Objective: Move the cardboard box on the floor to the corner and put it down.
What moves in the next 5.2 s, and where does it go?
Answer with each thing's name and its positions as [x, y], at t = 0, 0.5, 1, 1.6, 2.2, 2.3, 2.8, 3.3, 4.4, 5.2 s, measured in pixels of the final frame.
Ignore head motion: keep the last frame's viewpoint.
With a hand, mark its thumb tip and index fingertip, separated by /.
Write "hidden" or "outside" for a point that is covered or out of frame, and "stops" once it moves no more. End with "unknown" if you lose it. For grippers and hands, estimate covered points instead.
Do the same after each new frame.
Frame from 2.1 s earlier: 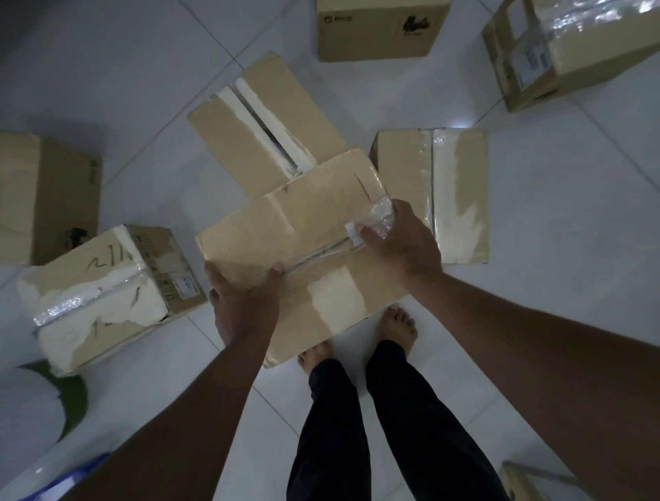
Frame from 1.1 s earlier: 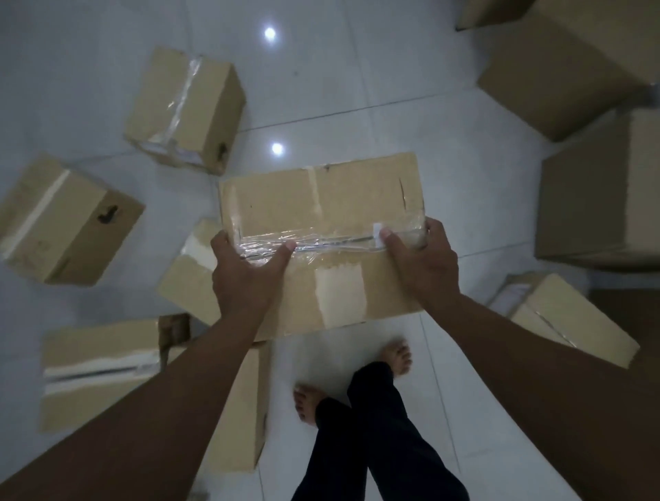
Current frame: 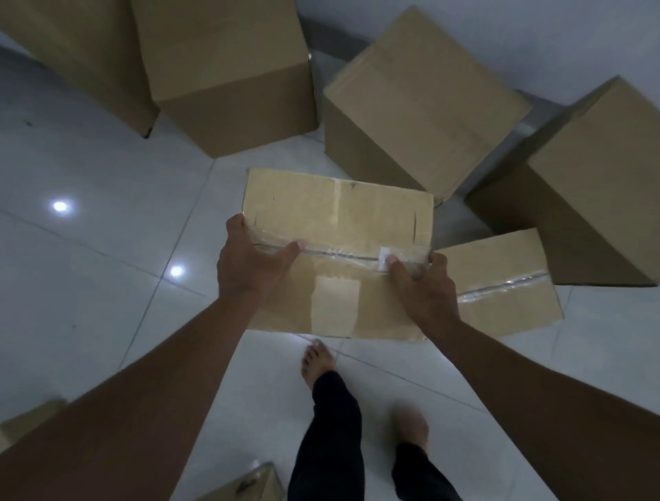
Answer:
taped cardboard box with pale square patch: [338, 255] [315, 211] stops
plain cardboard box with clear tape: [29, 421] [29, 421] [29, 421] [29, 421] [29, 421] [29, 421] [29, 421] [29, 421] [49, 467] outside
left hand: [305, 238]/[250, 218] [299, 207]/[266, 173] [236, 277]/[191, 259] outside unknown
right hand: [392, 256]/[423, 254] [368, 233]/[397, 212] [293, 252]/[297, 207] outside outside outside outside outside outside outside

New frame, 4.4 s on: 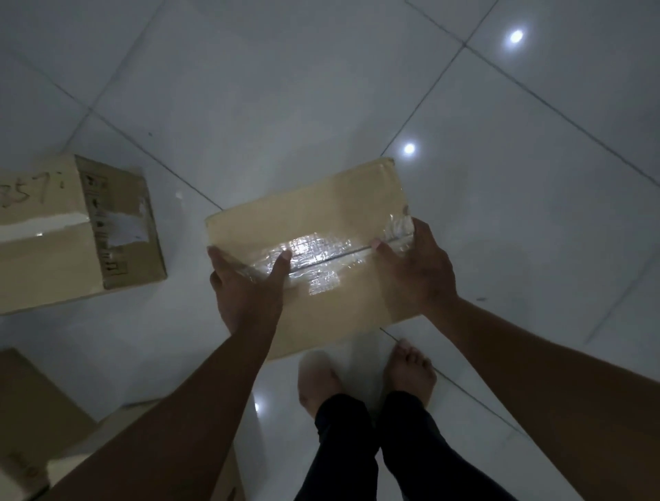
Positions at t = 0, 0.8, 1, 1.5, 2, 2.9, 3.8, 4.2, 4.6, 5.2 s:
plain cardboard box with clear tape: [315, 260] outside outside hidden outside outside outside outside hidden hidden

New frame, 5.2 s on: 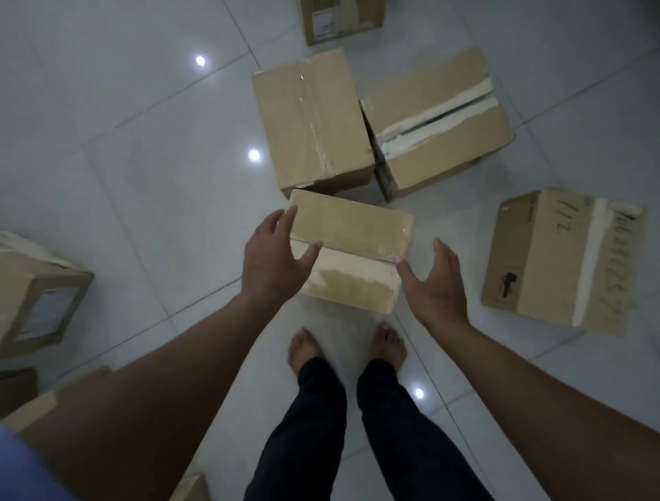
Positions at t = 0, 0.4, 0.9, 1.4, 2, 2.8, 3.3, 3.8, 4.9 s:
cardboard box with wide pale torn strip: [349, 251] [351, 250] [349, 257] [242, 261] outside outside outside outside outside
left hand: [319, 240]/[291, 205] [324, 237]/[287, 216] [317, 238]/[280, 228] [150, 248]/[106, 260] outside outside outside outside outside
right hand: [399, 254]/[438, 234] [385, 247]/[421, 241] [377, 242]/[402, 239] [254, 215]/[304, 206] outside outside outside outside outside

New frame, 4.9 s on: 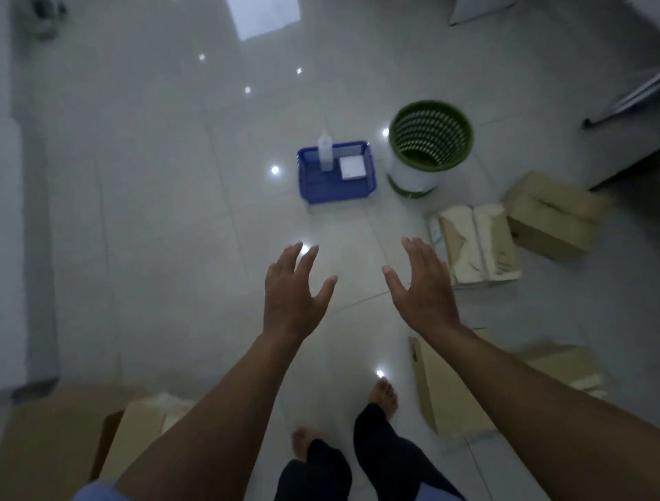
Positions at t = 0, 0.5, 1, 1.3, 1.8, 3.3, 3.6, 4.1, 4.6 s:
cardboard box with peeled top and scribbles: [476, 245] [476, 245] [476, 245] [476, 245] [472, 249] [600, 294] [600, 389] outside outside
left hand: [332, 278]/[313, 248] [473, 199]/[466, 168] [545, 186]/[545, 167] [527, 198]/[523, 185] [484, 220]/[482, 204] outside outside outside outside
right hand: [388, 268]/[406, 240] [528, 224]/[557, 217] [582, 239]/[605, 252] [555, 244]/[577, 256] [499, 261]/[513, 284] [657, 334]/[637, 383] [642, 471]/outside outside outside

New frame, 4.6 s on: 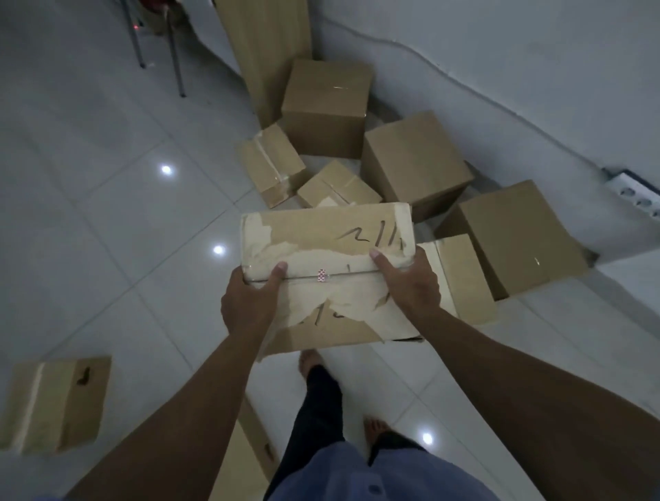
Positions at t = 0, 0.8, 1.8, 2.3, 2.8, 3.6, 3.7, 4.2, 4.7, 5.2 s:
cardboard box with peeled top and scribbles: [330, 277] [337, 189] [328, 174] stops
left hand: [279, 259]/[255, 266] [312, 168]/[294, 180] [271, 164]/[250, 156] [114, 226]/[75, 222] outside outside outside outside outside [8, 431]/outside
right hand: [374, 248]/[402, 246] [366, 160]/[383, 163] [299, 155]/[304, 140] [160, 189]/[157, 157] outside outside outside outside outside [18, 387]/[27, 361]

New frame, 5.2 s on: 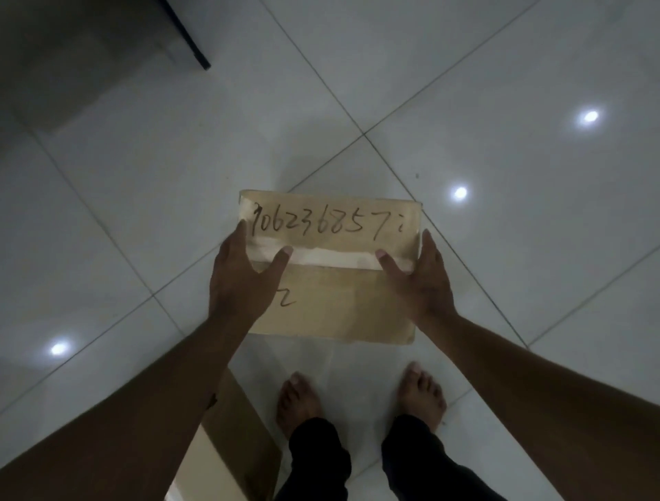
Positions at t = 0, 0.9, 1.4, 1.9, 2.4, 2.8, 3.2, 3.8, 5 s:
cardboard box with long handwritten number: [330, 265] [461, 325] hidden hidden hidden hidden hidden outside hidden
left hand: [287, 247]/[241, 219] [421, 266]/[290, 160] unknown
right hand: [377, 250]/[424, 227] outside unknown

